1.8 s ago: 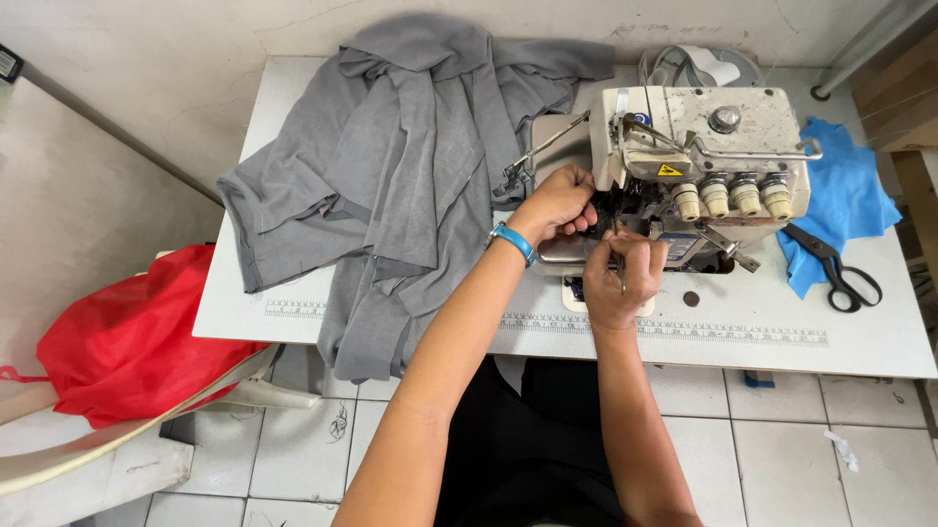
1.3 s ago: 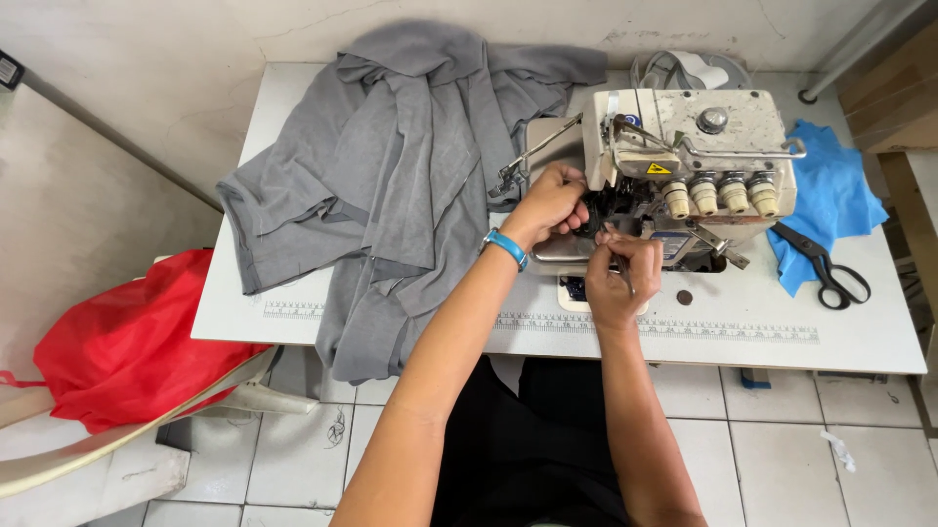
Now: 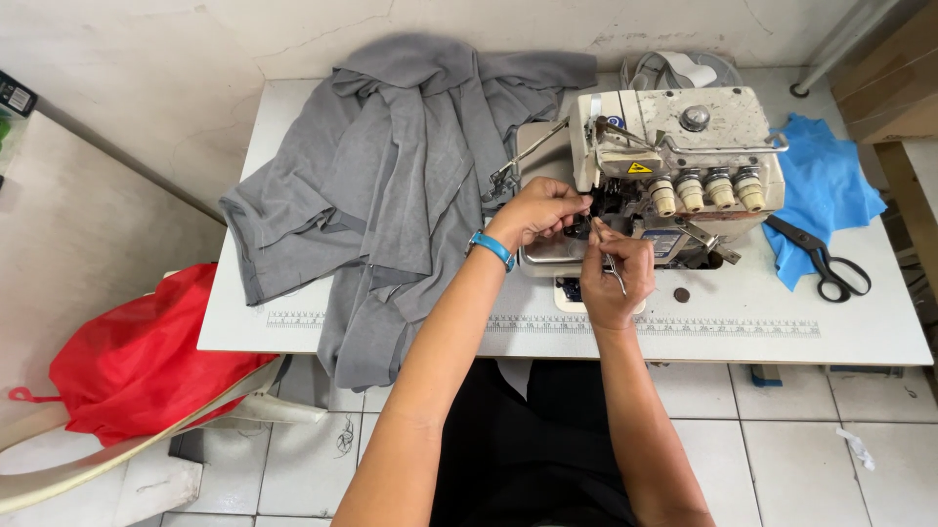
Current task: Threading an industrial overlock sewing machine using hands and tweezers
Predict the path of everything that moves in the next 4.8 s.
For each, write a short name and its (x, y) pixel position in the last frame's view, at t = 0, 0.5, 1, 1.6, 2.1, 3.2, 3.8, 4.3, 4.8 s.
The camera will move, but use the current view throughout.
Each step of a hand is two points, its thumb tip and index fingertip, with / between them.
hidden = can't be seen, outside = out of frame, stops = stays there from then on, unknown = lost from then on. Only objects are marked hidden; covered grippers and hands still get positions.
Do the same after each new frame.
left hand: (587, 201)/(583, 211) (573, 194)/(569, 189) (564, 190)/(567, 184) (564, 190)/(567, 184) (564, 191)/(567, 185) (564, 192)/(568, 184) (569, 195)/(576, 193) stops

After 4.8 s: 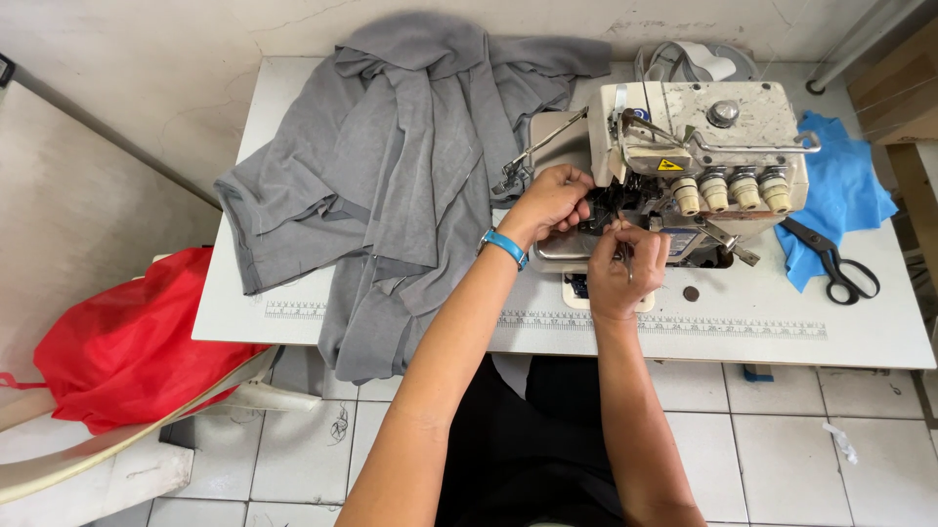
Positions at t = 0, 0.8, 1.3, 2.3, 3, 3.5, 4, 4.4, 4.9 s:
left hand: (585, 186)/(591, 187) (587, 188)/(591, 188) (604, 202)/(597, 203) (598, 198)/(599, 207) (584, 183)/(592, 193) stops

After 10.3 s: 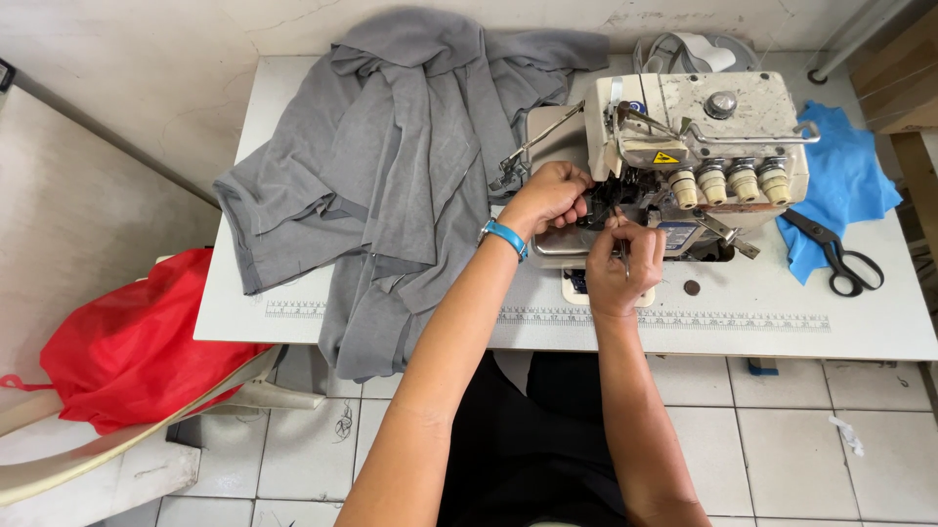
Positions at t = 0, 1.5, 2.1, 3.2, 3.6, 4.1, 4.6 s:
left hand: (585, 183)/(587, 185) (586, 183)/(589, 185) (586, 183)/(589, 184) (600, 197)/(594, 198) (596, 194)/(593, 197) (597, 197)/(596, 201) (588, 186)/(591, 189)
right hand: (619, 219)/(614, 235) (620, 217)/(614, 233) (619, 219)/(616, 234) (619, 221)/(620, 242) (616, 224)/(622, 243) (621, 223)/(631, 240) (618, 226)/(633, 242)

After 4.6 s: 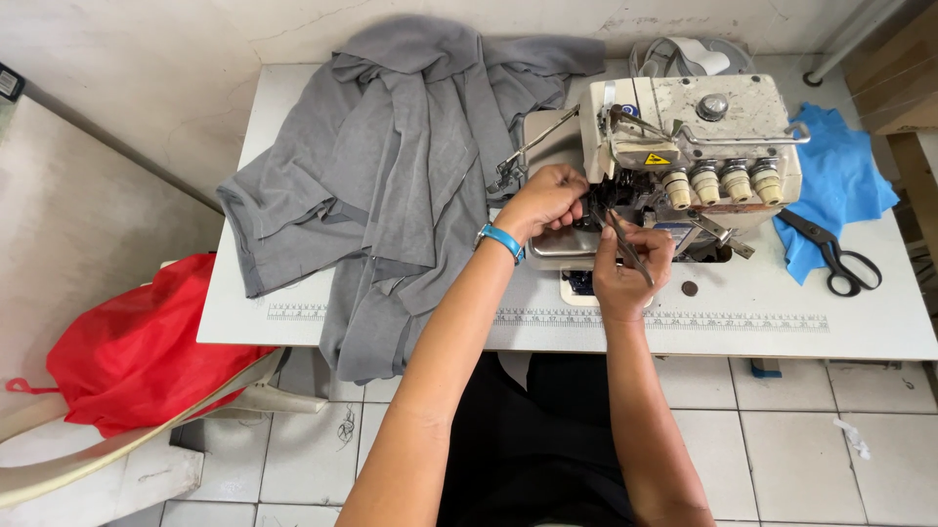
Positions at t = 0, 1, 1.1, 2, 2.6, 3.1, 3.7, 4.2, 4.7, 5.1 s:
metal tweezers: (629, 250) (629, 243) (631, 251) (658, 293) (667, 295) (648, 303) (672, 330) (748, 381) (729, 353) (713, 365)
thin white thread: hidden (569, 249) (586, 249) (627, 271) (614, 270) (601, 286) (630, 312) (622, 301) stops
left hand: (584, 187)/(587, 190) (543, 245)/(544, 244) (574, 249)/(577, 245) (613, 276)/(624, 270) (595, 251)/(601, 251) (481, 208)/(493, 203) (625, 304)/(632, 298) (616, 316)/(618, 311) (600, 307)/(598, 308) (604, 310)/(600, 315)
right hand: (613, 225)/(627, 241) (595, 247)/(595, 243) (602, 250)/(603, 246) (632, 282)/(624, 284) (633, 283)/(623, 286) (613, 295)/(606, 294) (640, 320)/(629, 324) (779, 362)/(700, 375) (684, 357)/(717, 348) (665, 356)/(688, 351)

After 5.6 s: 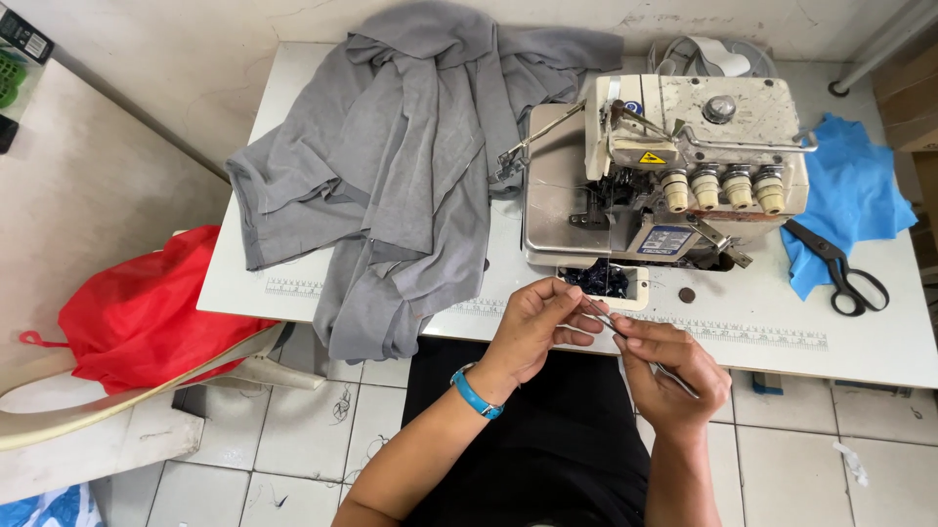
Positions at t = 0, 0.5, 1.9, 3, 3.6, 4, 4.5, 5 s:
metal tweezers: (649, 356) (662, 359) (628, 243) stops
left hand: (580, 292)/(580, 306) (558, 279)/(575, 283) (574, 180)/(585, 178) stops
right hand: (616, 335)/(631, 351) (620, 327)/(633, 347) (624, 225)/(621, 232) (621, 223)/(616, 230) stops

